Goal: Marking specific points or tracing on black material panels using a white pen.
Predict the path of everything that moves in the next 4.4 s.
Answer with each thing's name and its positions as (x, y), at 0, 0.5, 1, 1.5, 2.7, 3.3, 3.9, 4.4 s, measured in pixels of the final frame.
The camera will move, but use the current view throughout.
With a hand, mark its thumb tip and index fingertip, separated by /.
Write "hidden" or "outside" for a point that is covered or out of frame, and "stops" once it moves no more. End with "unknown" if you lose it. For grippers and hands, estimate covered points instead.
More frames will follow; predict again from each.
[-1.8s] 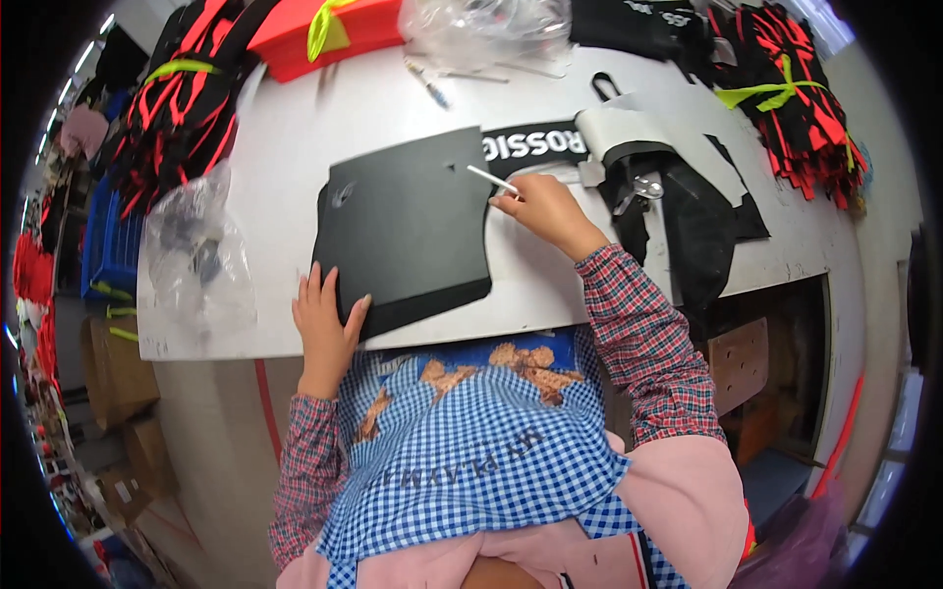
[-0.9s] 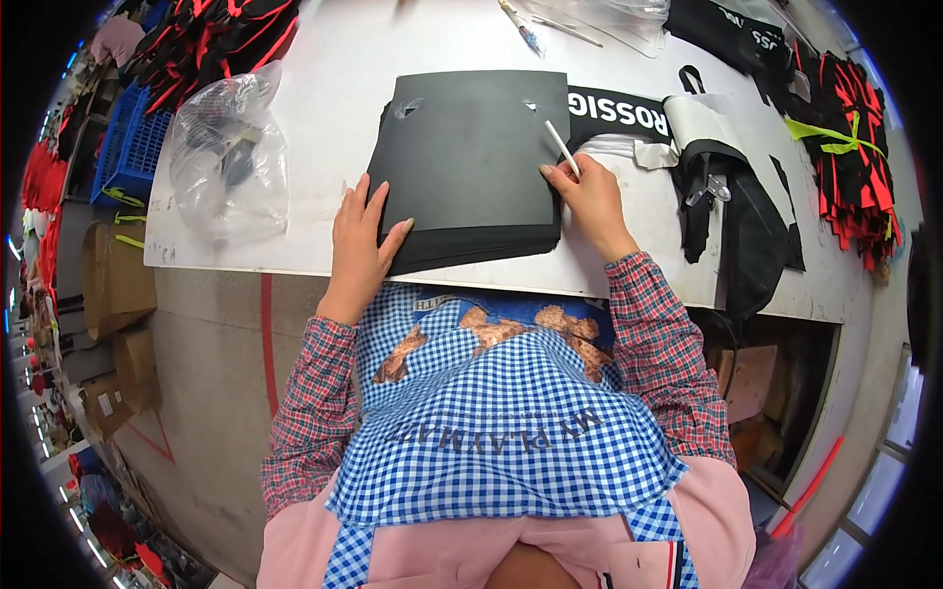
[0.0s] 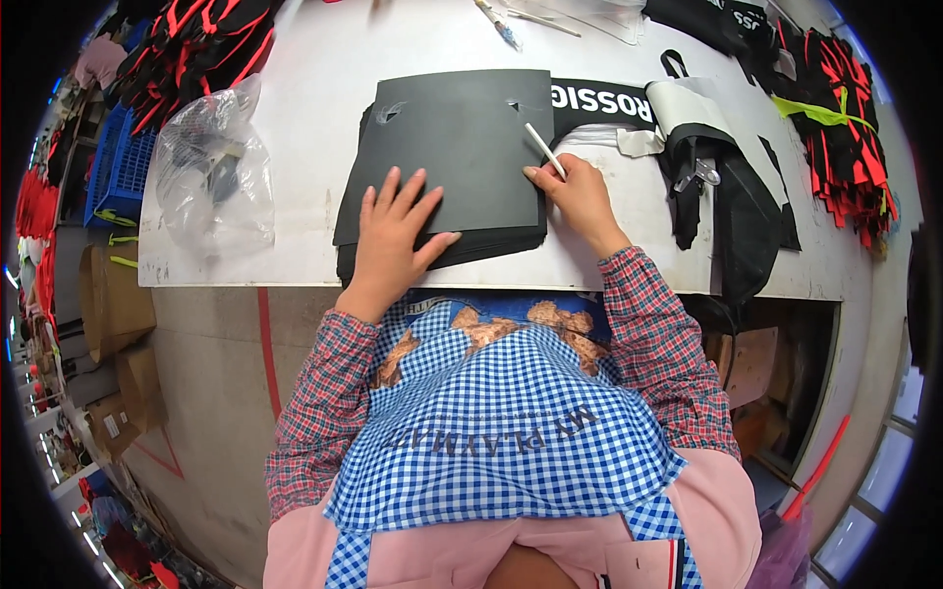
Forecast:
white marking pen: (547, 150) (542, 155) (540, 154) (602, 119) (546, 91) (481, 82) (412, 81) hidden
left hand: (444, 232)/(433, 188) (454, 232)/(451, 191) (461, 228)/(451, 175) unknown
right hand: (529, 170)/(549, 184) (526, 177)/(545, 187) (522, 179)/(539, 188) (581, 97)/(558, 138) (521, 94)/(528, 102) (449, 85)/(452, 100) (388, 99)/(397, 104) (404, 94)/(414, 102)

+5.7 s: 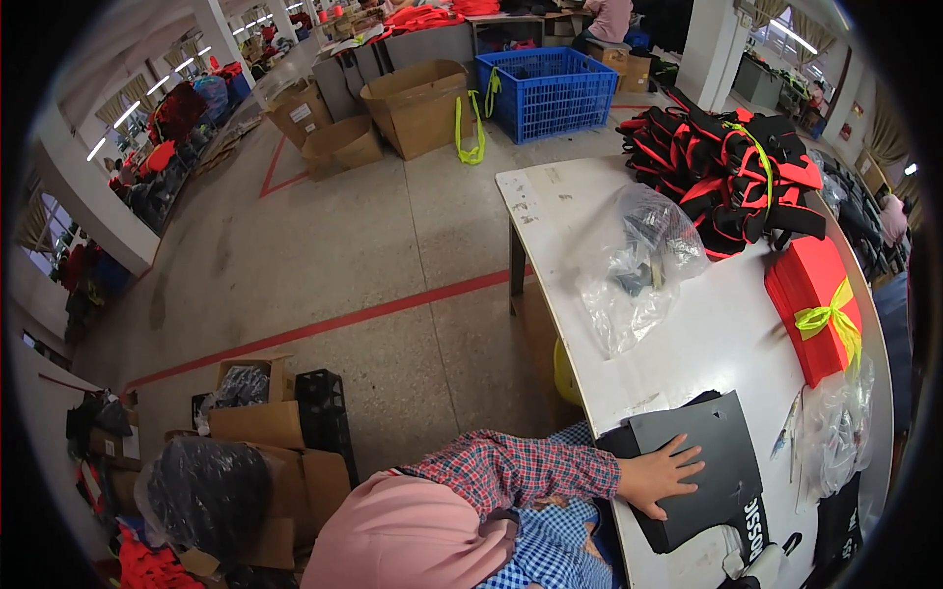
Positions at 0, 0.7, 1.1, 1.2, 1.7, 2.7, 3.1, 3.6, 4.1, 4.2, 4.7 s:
white marking pen: hidden hidden hidden hidden hidden (637, 497) (630, 485) outside outside outside (740, 539)
dark gray template sheet with cutouts: (700, 464) (700, 464) (700, 464) (700, 464) (697, 454) (735, 374) (735, 360) (734, 355) (717, 456) (710, 460) (698, 458)
black ROSSIGNOL fabric panel: (748, 515) (748, 515) (748, 515) (748, 515) (748, 515) (693, 463) (692, 463) (767, 485) outside outside outside
left hand: (661, 518)/(693, 489) (661, 520)/(694, 489) (661, 515)/(693, 483) (662, 518)/(695, 486) (651, 504)/(669, 483) (693, 390)/(680, 391) (692, 380)/(669, 389) (690, 380)/(670, 389) (677, 466)/(698, 465) (666, 478)/(687, 478) (658, 455)/(677, 420)
right hand: (638, 569)/(634, 582) (634, 542)/(637, 550) (643, 513)/(647, 518) (647, 508)/(651, 513) outside (656, 510)/(660, 509) (653, 498)/(655, 497) (785, 526)/(787, 526) outside outside (729, 542)/(729, 542)

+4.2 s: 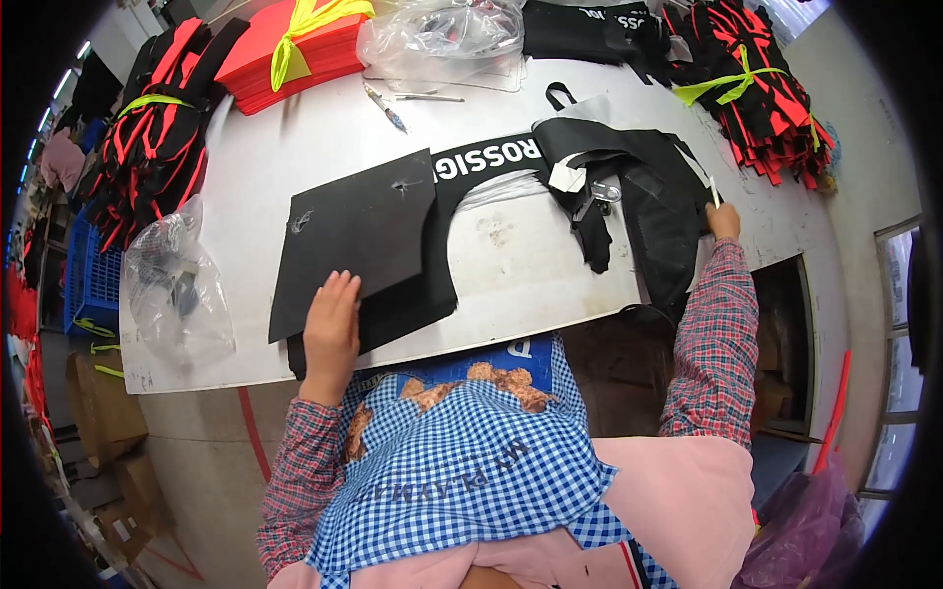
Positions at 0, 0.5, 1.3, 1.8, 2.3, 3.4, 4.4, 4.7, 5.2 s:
white marking pen: (715, 193) (479, 193) (453, 224) (454, 232) (456, 232) (458, 233) (453, 238) stops
dark gray template sheet with cutouts: (355, 236) (369, 238) (370, 251) stops
left hand: (353, 302)/(356, 278) (336, 301)/(304, 275) (341, 334)/(307, 302) (334, 338)/(315, 310) (378, 407)/(381, 387) (362, 442)/(366, 435) (368, 426)/(370, 409) (414, 483)/(433, 460) (369, 487)/(402, 480)
right hand: (710, 201)/(715, 207) (474, 211)/(482, 206) (438, 249)/(457, 254) (442, 257)/(459, 263) stops

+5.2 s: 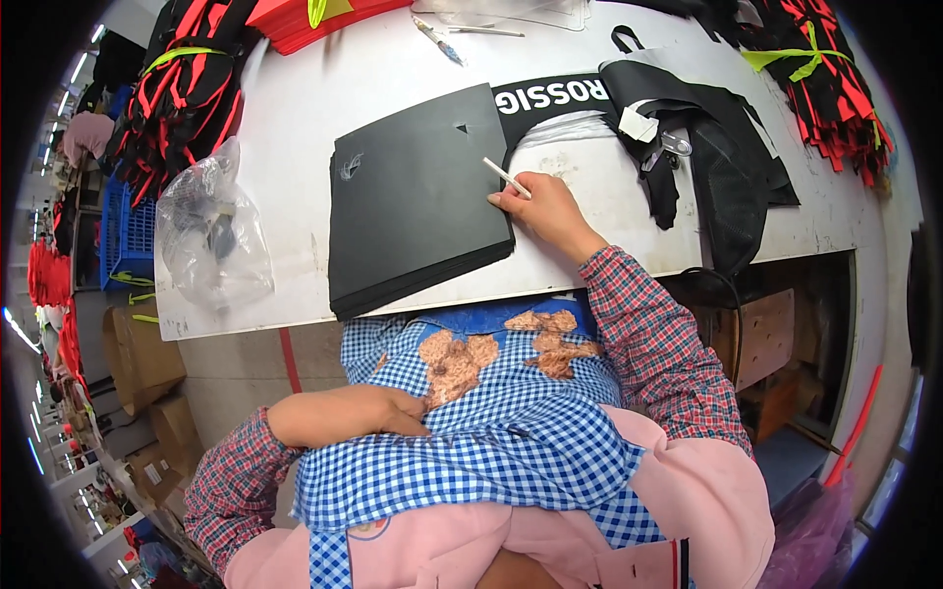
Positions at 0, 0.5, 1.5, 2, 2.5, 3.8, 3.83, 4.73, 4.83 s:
white marking pen: (507, 177) (506, 178) (507, 177) (509, 174) (432, 310) (507, 219) (519, 205) (525, 183) (552, 175)
left hand: (405, 442)/(440, 436) (487, 431)/(493, 418) (391, 295)/(379, 271) (378, 286)/(368, 259) (458, 357)/(494, 262) (444, 281)/(436, 276) (416, 254)/(413, 244) (408, 245)/(376, 202) (406, 246)/(374, 203)
right hand: (496, 198)/(514, 204) (493, 199)/(511, 203) (495, 197)/(512, 202) (497, 199)/(513, 204) (420, 327)/(467, 370) (480, 222)/(491, 229) (492, 212)/(505, 218) (504, 191)/(519, 205) (511, 175)/(508, 195)

